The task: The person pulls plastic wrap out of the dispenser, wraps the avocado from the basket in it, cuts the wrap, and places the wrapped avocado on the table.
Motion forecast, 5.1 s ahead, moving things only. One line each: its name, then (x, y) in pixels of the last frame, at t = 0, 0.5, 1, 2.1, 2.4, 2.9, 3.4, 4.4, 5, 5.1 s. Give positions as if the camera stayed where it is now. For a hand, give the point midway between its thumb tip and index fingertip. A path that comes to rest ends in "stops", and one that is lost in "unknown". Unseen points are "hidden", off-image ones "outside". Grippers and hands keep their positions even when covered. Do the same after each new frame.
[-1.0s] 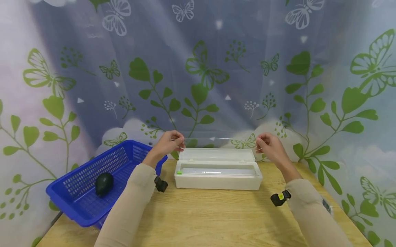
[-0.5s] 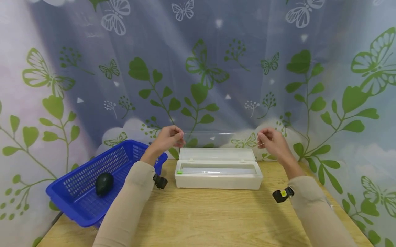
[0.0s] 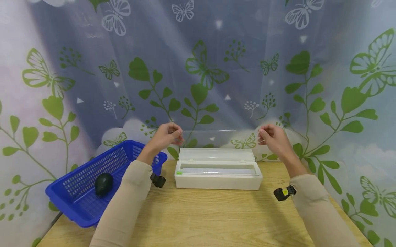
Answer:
clear plastic wrap sheet: (220, 148) (220, 146) (221, 143) (222, 138) (222, 137) (222, 138) (223, 144) (223, 191) (222, 210) (222, 212)
left hand: (183, 132) (183, 128) (182, 123) (179, 112) (178, 111) (177, 113) (181, 124) (191, 190) (187, 243) (186, 246)
right hand: (256, 131) (259, 126) (262, 120) (269, 112) (272, 111) (275, 114) (273, 130) (259, 194) (261, 243) (261, 246)

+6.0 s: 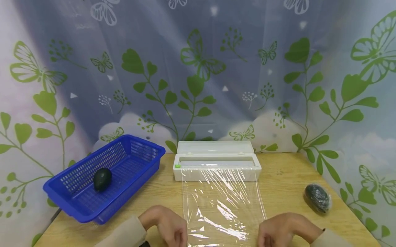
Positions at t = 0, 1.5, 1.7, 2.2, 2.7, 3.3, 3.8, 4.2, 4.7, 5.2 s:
dark green avocado: (102, 179) (102, 179) (102, 179) (102, 179) (103, 179) (108, 176) (109, 176) (109, 168) (120, 154) (151, 153)
left hand: (175, 245) (164, 166) (146, 161) (116, 164) (106, 169) (115, 169) (116, 168) (116, 162) (127, 149) (155, 148)
right hand: outside (259, 162) (258, 159) (253, 158) stops

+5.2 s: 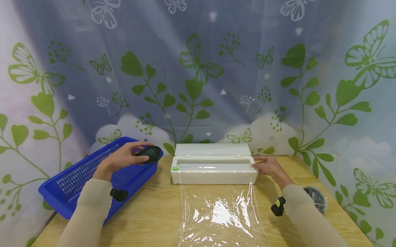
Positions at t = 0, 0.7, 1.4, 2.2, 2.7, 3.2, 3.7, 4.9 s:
dark green avocado: (150, 154) (172, 169) (197, 191) (221, 218) (222, 219) (220, 219) stops
left hand: (153, 151) (175, 164) (200, 184) (223, 210) (223, 211) (221, 211) (221, 211) (209, 203)

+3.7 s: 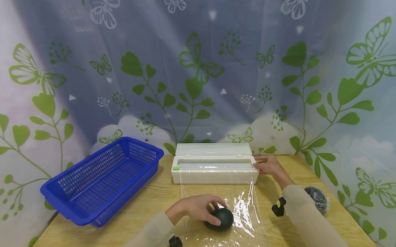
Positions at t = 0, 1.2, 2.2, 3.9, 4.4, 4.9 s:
left hand: (222, 211) (210, 203) (187, 232) outside outside outside
right hand: (251, 159) (253, 158) (259, 221) unknown

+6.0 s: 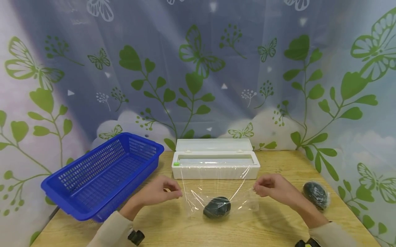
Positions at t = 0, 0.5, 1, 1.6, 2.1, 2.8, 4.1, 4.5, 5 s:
dark green avocado: (217, 207) (217, 203) (216, 204) (217, 207) (217, 207) (217, 205) (216, 201) (216, 199) (216, 193)
clear plastic wrap sheet: (219, 196) (219, 195) (219, 195) (219, 196) (220, 198) (221, 195) (216, 190) (216, 189) (216, 184)
left hand: (183, 192) (180, 191) (183, 189) (185, 196) (197, 190) (215, 199) (212, 194) (213, 195) (213, 186)
right hand: (251, 185) (253, 185) (252, 187) (251, 194) (251, 195) (252, 191) (221, 194) (220, 193) (219, 185)

